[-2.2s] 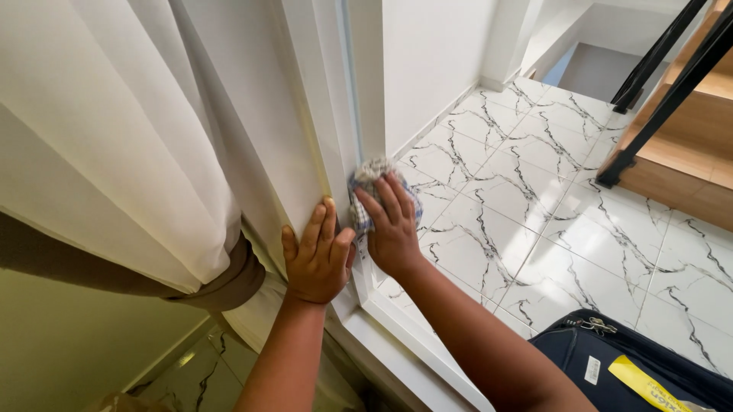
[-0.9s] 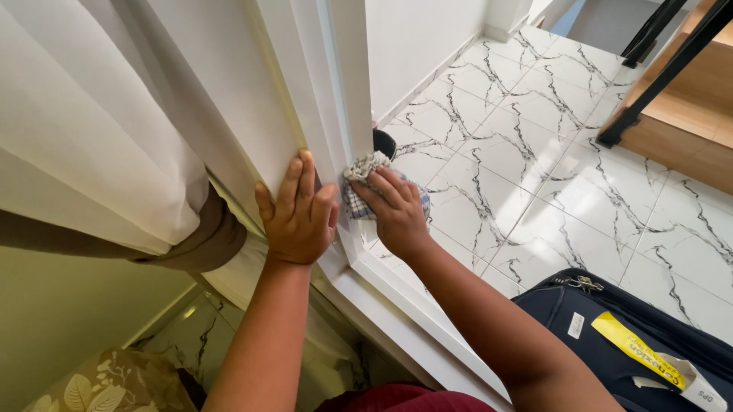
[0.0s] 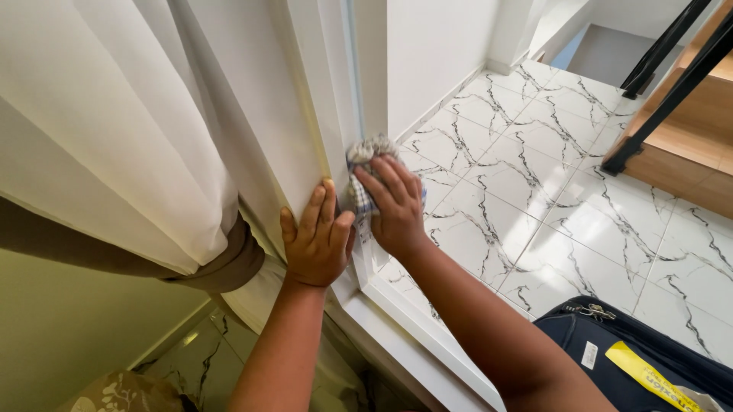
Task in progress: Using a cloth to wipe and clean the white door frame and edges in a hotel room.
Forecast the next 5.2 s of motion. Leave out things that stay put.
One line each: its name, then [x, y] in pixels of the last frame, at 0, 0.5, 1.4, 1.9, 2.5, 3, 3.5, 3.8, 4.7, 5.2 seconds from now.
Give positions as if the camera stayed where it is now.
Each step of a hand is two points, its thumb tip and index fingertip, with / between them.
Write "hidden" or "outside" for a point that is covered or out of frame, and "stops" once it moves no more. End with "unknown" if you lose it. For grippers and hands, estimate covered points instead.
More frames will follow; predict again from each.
blue and white checkered cloth: [378, 169] [413, 223] [406, 275] [365, 89] [382, 206] [366, 135] [377, 228] [374, 93] [383, 119] [371, 184]
right hand: [376, 194]/[361, 170] [425, 215]/[409, 199] [416, 264]/[405, 250] [378, 144]/[357, 82] [399, 223]/[378, 198] [368, 163]/[348, 134] [388, 231]/[377, 225] [381, 118]/[370, 93] [407, 149]/[388, 105] [369, 205]/[355, 183]

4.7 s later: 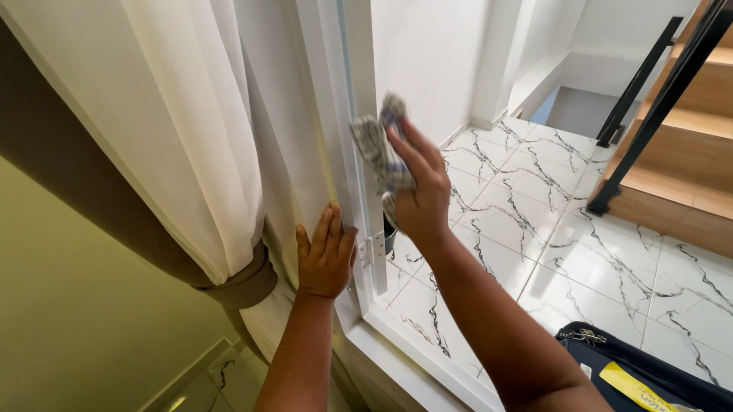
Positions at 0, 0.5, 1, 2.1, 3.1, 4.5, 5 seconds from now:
blue and white checkered cloth: [383, 149] [373, 208] [388, 283] [392, 277] [397, 308] [355, 120] [372, 224]
left hand: [352, 237]/[350, 229] [348, 233]/[347, 226] [341, 237]/[344, 231] [336, 233]/[339, 229] [344, 238]/[345, 234] [342, 252]/[339, 236] [346, 256]/[342, 248]
right hand: [402, 171]/[386, 137] [372, 227]/[360, 208] [404, 286]/[382, 270] [404, 282]/[392, 263] [414, 303]/[398, 293] [381, 149]/[369, 102] [369, 247]/[355, 225]

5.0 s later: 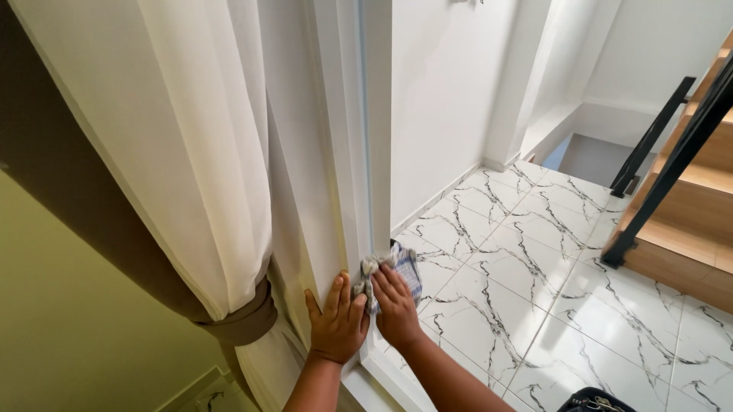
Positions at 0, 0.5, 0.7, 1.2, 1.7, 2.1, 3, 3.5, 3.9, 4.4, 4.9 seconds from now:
blue and white checkered cloth: [389, 272] [386, 203] [374, 176] [383, 289] [387, 354] [389, 377] outside outside outside stops
left hand: [363, 304]/[359, 296] [360, 308]/[361, 282] [357, 309]/[359, 284] [360, 317]/[359, 292] [355, 320]/[358, 294] [348, 318]/[355, 292] outside outside outside outside outside
right hand: [385, 296]/[373, 273] [406, 212]/[400, 178] [383, 202]/[364, 166] [389, 306]/[375, 283] [399, 366]/[377, 345] [367, 379]/[367, 348] outside/[434, 410] outside outside outside outside

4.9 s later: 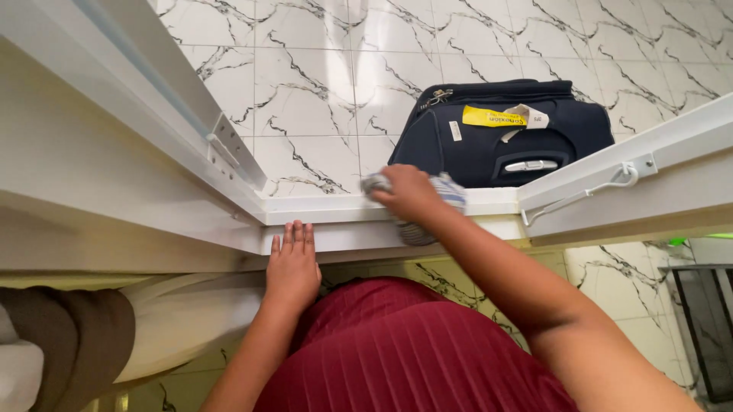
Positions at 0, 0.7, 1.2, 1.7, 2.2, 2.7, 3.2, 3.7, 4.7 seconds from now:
blue and white checkered cloth: [421, 199] [495, 184] [463, 187] [543, 92] [709, 133] outside outside [555, 166] [442, 172]
left hand: [309, 260]/[304, 225] [310, 261]/[302, 225] [329, 239]/[323, 204] [417, 226]/[421, 212] [425, 232]/[439, 205] [427, 231]/[440, 202] [425, 232]/[436, 202] [425, 233]/[433, 204] [423, 231]/[424, 188]
right hand: [371, 195]/[378, 188] [459, 198]/[467, 179] [424, 204]/[434, 178] [519, 116]/[558, 54] [617, 153]/[650, 111] [637, 57]/outside [666, 105]/[666, 88] [507, 185]/[510, 180] [445, 165]/[453, 154]

